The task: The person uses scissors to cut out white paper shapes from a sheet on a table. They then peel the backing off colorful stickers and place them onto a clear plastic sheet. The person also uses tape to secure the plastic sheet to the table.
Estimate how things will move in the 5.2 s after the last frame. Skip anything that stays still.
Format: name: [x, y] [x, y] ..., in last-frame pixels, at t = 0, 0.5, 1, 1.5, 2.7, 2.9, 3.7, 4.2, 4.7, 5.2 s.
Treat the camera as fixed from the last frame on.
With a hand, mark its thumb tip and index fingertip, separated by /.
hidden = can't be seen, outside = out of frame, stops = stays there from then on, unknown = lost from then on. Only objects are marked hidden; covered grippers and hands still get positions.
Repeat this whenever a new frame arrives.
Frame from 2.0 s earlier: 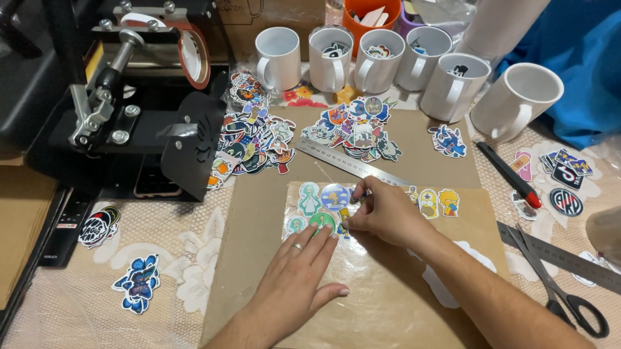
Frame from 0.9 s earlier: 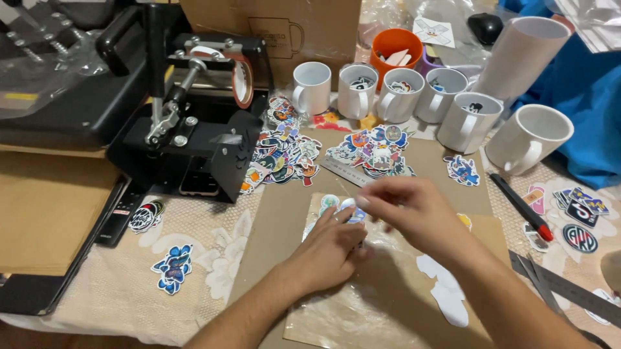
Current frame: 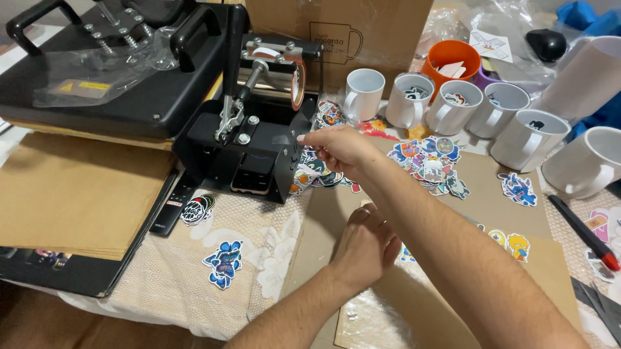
black-handled scissors: [600, 306] [600, 306] [600, 306] [600, 306] [600, 306] [600, 306] outside outside outside outside
strip of clear tape: [285, 140] [402, 190] [539, 305] outside outside outside [601, 342] outside outside outside
left hand: [393, 236]/[387, 239] [401, 223]/[405, 216] [470, 284]/[473, 279] [471, 340]/[478, 339] [505, 345]/[500, 348] [523, 339]/[514, 338] [556, 324]/[561, 321] outside/[616, 347] [590, 325]/[580, 321] [596, 327]/[586, 329]
right hand: [298, 139]/[307, 143] [415, 194]/[416, 208] [594, 327]/[577, 325] outside outside outside/[531, 319] outside outside outside outside

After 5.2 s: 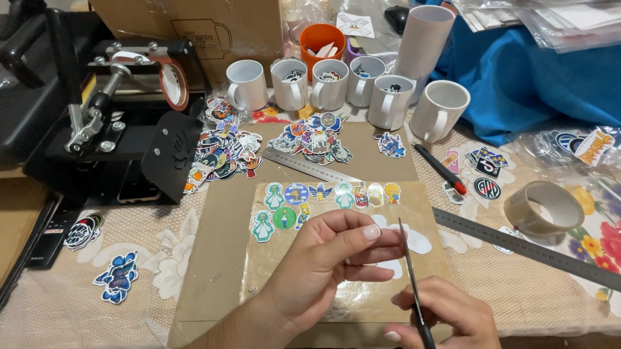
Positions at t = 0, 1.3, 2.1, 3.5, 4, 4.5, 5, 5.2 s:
black-handled scissors: [414, 289] [414, 290] [444, 256] [428, 263] [423, 286] [401, 327] [441, 273] [439, 271]
strip of clear tape: [390, 233] [393, 234] [383, 269] [382, 291] [383, 285] [379, 288] [388, 285] [389, 288]
left hand: [377, 232]/[377, 236] [381, 234]/[389, 231] [377, 270]/[381, 264] [366, 309]/[375, 301] [372, 284]/[362, 243] [373, 284]/[355, 242] [384, 299]/[388, 266] [388, 292]/[389, 281]
right hand: [382, 332]/[399, 309] [383, 329]/[401, 309] [393, 283]/[426, 283] [390, 296]/[413, 287] [395, 293]/[403, 293] [407, 304]/[394, 299] [394, 294]/[414, 292] [393, 300]/[414, 291]

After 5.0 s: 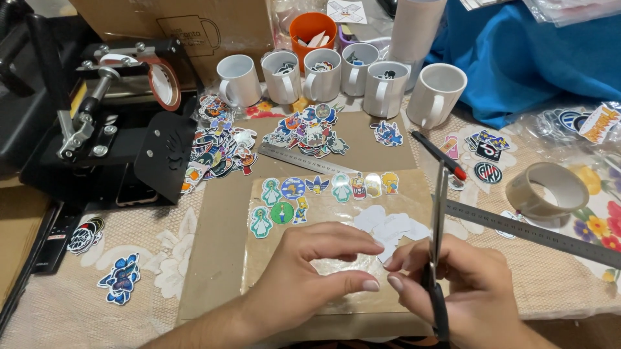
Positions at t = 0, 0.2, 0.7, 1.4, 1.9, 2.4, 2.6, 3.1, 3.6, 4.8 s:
black-handled scissors: [435, 257] [433, 256] [432, 240] [475, 223] [470, 230] [466, 226] [441, 218] [441, 216] [443, 188] [470, 188]
Homer Simpson head sticker: [370, 218] [370, 218] [370, 218] [370, 218] [378, 218] [374, 210] [372, 223] [394, 240] [412, 191] [407, 181]
left hand: [378, 285]/[382, 253] [382, 279]/[382, 267] [381, 265]/[380, 231] [357, 238]/[373, 221] [351, 221]/[375, 210] [360, 222]/[377, 213] [355, 222]/[377, 222] [386, 249]/[391, 229] [412, 188]/[415, 195] [407, 177]/[398, 172]
right hand: [391, 281]/[410, 277] [390, 286]/[410, 277] [389, 268]/[404, 258] [443, 233]/[456, 225] [446, 229]/[456, 224] [436, 231]/[447, 224] [410, 240]/[422, 229] [411, 230]/[422, 225] [419, 199]/[428, 194] [447, 194]/[455, 189]

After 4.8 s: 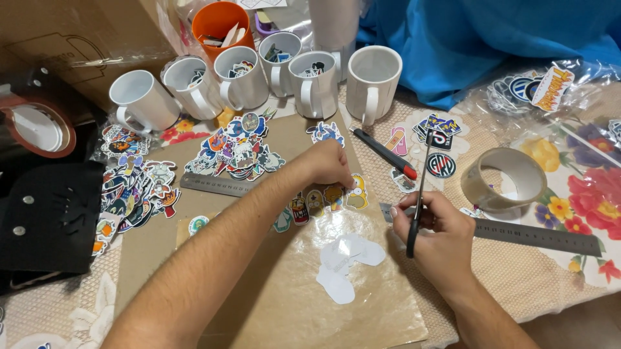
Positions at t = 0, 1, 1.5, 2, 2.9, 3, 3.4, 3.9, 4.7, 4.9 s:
black-handled scissors: [419, 202] [416, 232] [403, 290] [416, 335] [337, 340] [338, 337] [366, 321] [368, 312] [359, 310] [350, 313]
left hand: [355, 188]/[344, 184] [347, 190]/[354, 179] [314, 243]/[340, 224] [277, 285]/[276, 279] [278, 323]/[277, 323] [279, 320]/[278, 320] [278, 319]/[276, 315] outside outside outside
right hand: [395, 211]/[403, 204] [396, 257]/[402, 243] outside/[410, 337] outside outside outside outside/[345, 341] outside/[358, 345] outside/[352, 335] outside/[343, 343]

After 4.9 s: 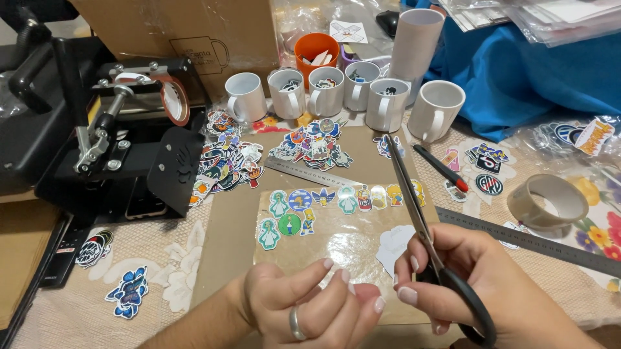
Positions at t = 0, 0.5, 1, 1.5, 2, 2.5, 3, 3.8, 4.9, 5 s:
black-handled scissors: [430, 250] [438, 262] [413, 279] [393, 296] [435, 256] [461, 246] [475, 250] [466, 253] [367, 227] [368, 220]
yellow and blue cartoon character sticker: hidden hidden hidden hidden hidden [406, 233] [395, 241] [396, 241] [321, 229] [323, 230]
left hand: [372, 294]/[376, 302] [379, 282]/[378, 268] [373, 272]/[371, 224] [372, 266]/[370, 241] [387, 268]/[389, 261] [399, 248]/[398, 243] [387, 269]/[398, 239] [398, 256]/[395, 230] [318, 225]/[313, 218] [322, 224]/[316, 214]
right hand: [398, 294]/[421, 273] [400, 284]/[426, 283] [397, 282]/[398, 272] [408, 282]/[396, 275] [398, 275]/[409, 263] [431, 263]/[442, 252] [448, 251]/[455, 247] [444, 255]/[454, 248] [349, 241]/[355, 237] [350, 232]/[356, 228]

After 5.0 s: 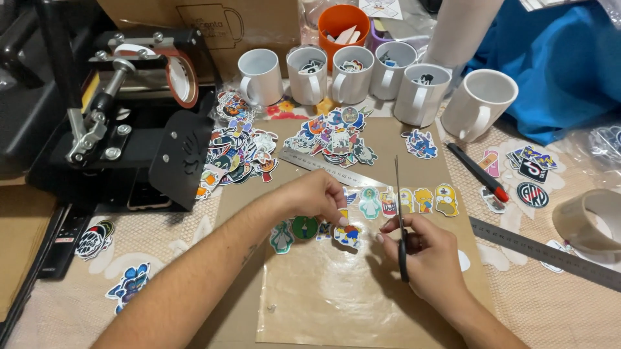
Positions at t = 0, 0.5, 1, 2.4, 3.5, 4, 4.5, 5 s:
black-handled scissors: [401, 228] [383, 233] [372, 233] [467, 318] [453, 322] [468, 321] [530, 248] [578, 253]
yellow and blue cartoon character sticker: [346, 234] [347, 228] [343, 225] [373, 230] stops
left hand: [346, 226]/[340, 214] [345, 219]/[337, 209] [329, 209]/[322, 198] [403, 276]/[414, 261] [413, 312]/[406, 293] [403, 310]/[401, 307] outside/[387, 306] outside/[397, 322]
right hand: [379, 240]/[386, 236] [369, 250]/[368, 238] [363, 254]/[370, 250] outside/[450, 348] [489, 331]/[460, 294] [496, 318]/[475, 291] [529, 286]/[533, 239] outside/[448, 348]

